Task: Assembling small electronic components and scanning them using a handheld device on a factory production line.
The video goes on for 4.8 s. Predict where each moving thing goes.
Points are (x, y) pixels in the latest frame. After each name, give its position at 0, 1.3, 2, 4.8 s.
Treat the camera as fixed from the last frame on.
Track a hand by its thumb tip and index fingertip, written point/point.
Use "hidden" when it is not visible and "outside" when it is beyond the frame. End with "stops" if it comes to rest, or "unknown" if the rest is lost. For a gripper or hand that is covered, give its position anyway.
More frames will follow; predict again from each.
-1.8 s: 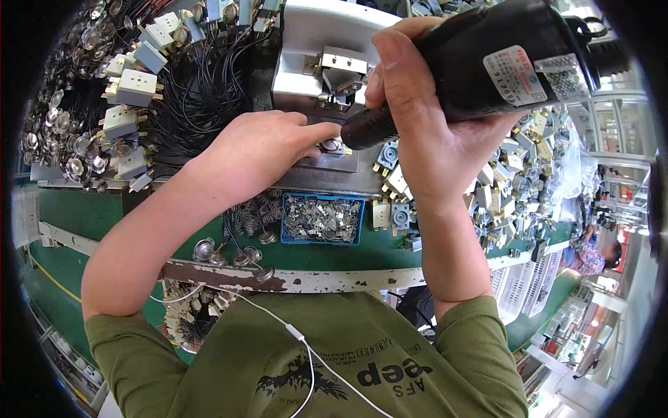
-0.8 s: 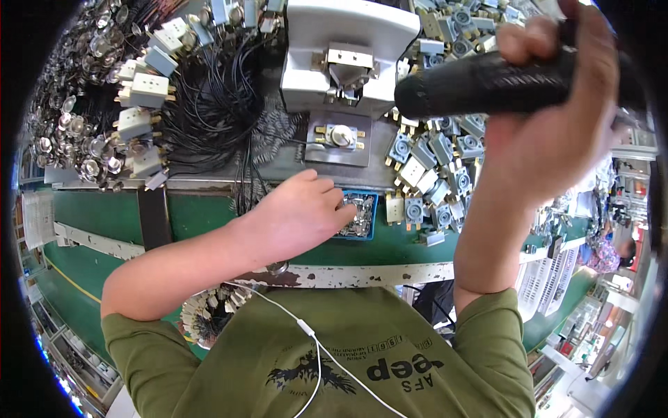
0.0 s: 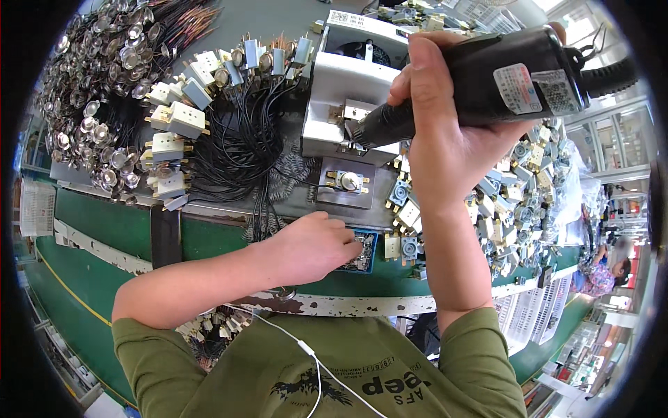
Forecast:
black electric screwdriver: (475, 84) (451, 113) (394, 94) (477, 83)
left hand: (335, 260)/(345, 254) (319, 193)/(326, 186) (328, 192)/(326, 171) (333, 209)/(343, 176)
right hand: (421, 45)/(502, 32) (390, 81)/(494, 37) (309, 108)/(369, 29) (520, 257)/(530, 203)

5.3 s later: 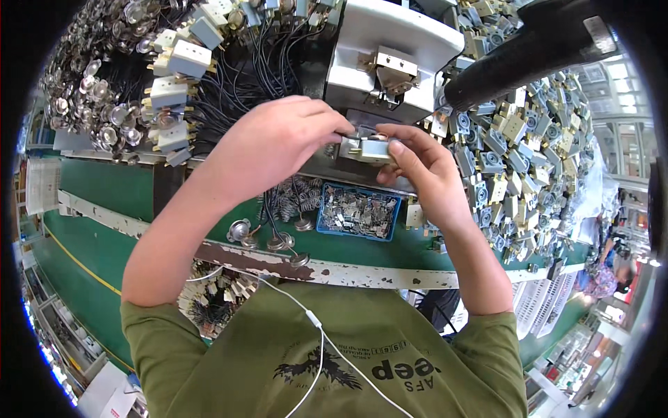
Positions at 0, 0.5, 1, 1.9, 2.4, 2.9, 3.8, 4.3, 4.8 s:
grey and cream thermostat switch: (371, 149) (371, 150) (215, 45) (268, 40) stops
left hand: (328, 143)/(341, 127) (334, 152)/(359, 122) (224, 55)/(226, 26) (317, 136)/(323, 128) (321, 128)/(323, 124) (327, 132)/(339, 120) (308, 127)/(319, 113) (316, 133)/(326, 122) (324, 148)/(335, 138)
right hand: (389, 145)/(376, 132) (398, 138)/(372, 135) (510, 211)/(579, 123) (481, 173)/(490, 136) (472, 120)/(480, 99) (471, 164)/(478, 132) (400, 316)/(398, 299) (373, 365)/(376, 360) (402, 346)/(403, 342)

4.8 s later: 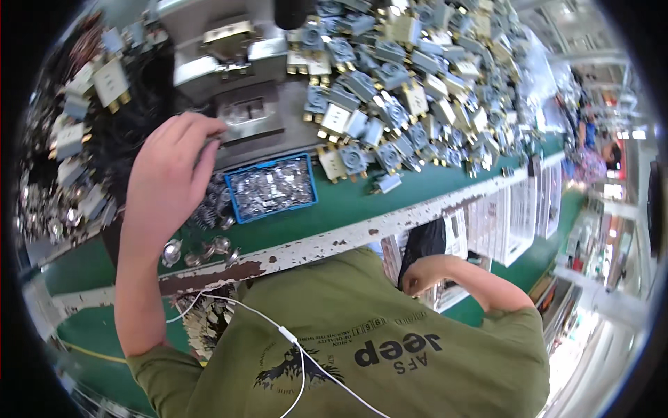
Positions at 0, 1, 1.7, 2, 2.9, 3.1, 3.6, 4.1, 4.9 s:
round metal capsule with black lead: hidden hidden hidden hidden hidden hidden (313, 166) (311, 136) (299, 96)
small coil spring: (190, 125) (156, 116) hidden hidden hidden hidden hidden hidden hidden
left hand: (208, 143)/(213, 129) (164, 125)/(157, 104) (174, 224)/(178, 211) (146, 222)/(148, 217) (224, 114)/(227, 101) (242, 114)/(241, 105) (246, 114)/(241, 106) (243, 169)/(247, 152) (248, 156)/(244, 147)
right hand: (406, 300)/(405, 295) (266, 119)/(251, 102) (207, 226)/(206, 218) (199, 191)/(204, 192) (295, 155)/(261, 130) (296, 163)/(270, 129) (303, 192)/(287, 146) (308, 157)/(298, 123) (303, 111)/(293, 93)

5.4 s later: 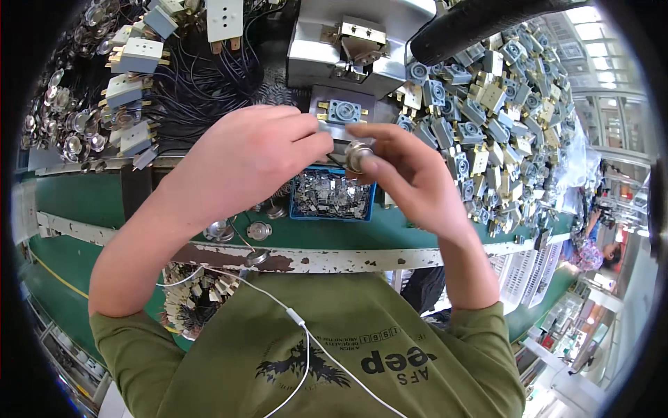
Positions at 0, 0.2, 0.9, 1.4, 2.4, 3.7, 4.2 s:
black electric screwdriver: (480, 21) (480, 21) (480, 21) (521, 59) outside (509, 40) (506, 39)
round metal capsule with black lead: (358, 156) (355, 164) (347, 109) (346, 113) stops
left hand: (310, 163)/(311, 152) (320, 174)/(312, 160) (330, 123)/(339, 101) (326, 125)/(346, 103) (326, 131)/(348, 107) (329, 126)/(345, 102) (328, 125)/(346, 103)
right hand: (357, 166)/(342, 145) (354, 182)/(347, 146) (547, 93)/(573, 52) outside outside outside outside

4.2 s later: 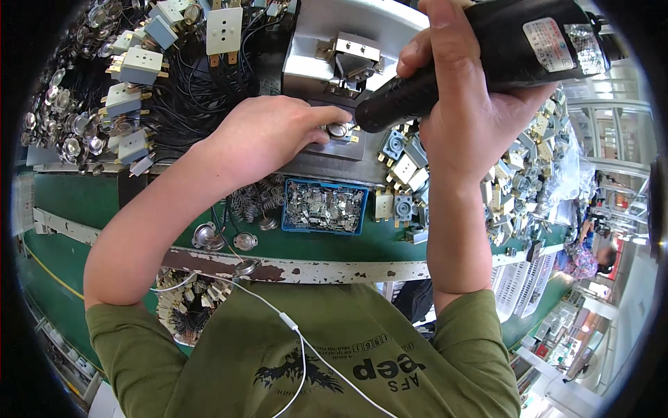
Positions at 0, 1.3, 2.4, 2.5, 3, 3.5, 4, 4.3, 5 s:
black electric screwdriver: (491, 54) (466, 71) (506, 34) (504, 18) (382, 18) (506, 48) (431, 31) (351, 17) (412, 27)
left hand: (317, 139)/(336, 116) (317, 136)/(333, 116) (319, 219)/(335, 213) (321, 217)/(338, 212) (308, 192)/(320, 185) (315, 139)/(310, 129) (303, 146)/(307, 135) (304, 143)/(306, 131) (320, 135)/(311, 116)
right hand: (424, 9)/(468, 6) (372, 26)/outside outside outside unknown

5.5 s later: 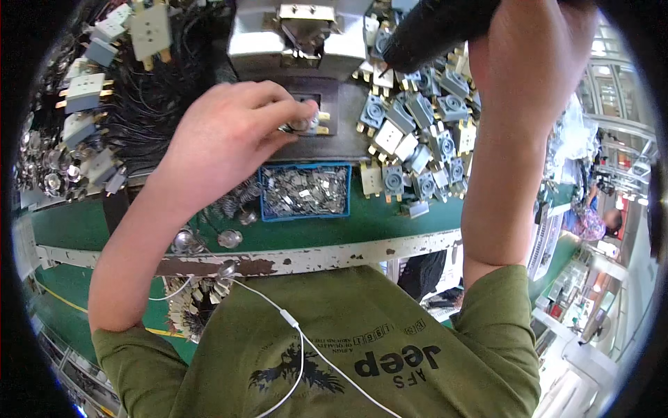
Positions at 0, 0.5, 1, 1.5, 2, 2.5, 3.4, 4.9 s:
black electric screwdriver: (444, 23) outside stops
grey and cream thermostat switch: (305, 122) (76, 119) (91, 172) stops
grey and cream thermostat switch: hidden (419, 105) (374, 108) (347, 105) (296, 103) (277, 105) stops
left hand: (287, 138)/(308, 113) (76, 134)/(70, 115) (223, 138)/(223, 113) (244, 138)/(249, 120) (235, 139)/(247, 122) (250, 143)/(255, 115) (245, 130)/(243, 108) (161, 216)/(166, 209)
right hand: outside (419, 120)/(422, 99) (379, 127)/(389, 54) (346, 134)/(329, 109) (317, 122)/(312, 98) (273, 142)/(265, 118) (262, 127)/(262, 110) (212, 218)/(220, 217)

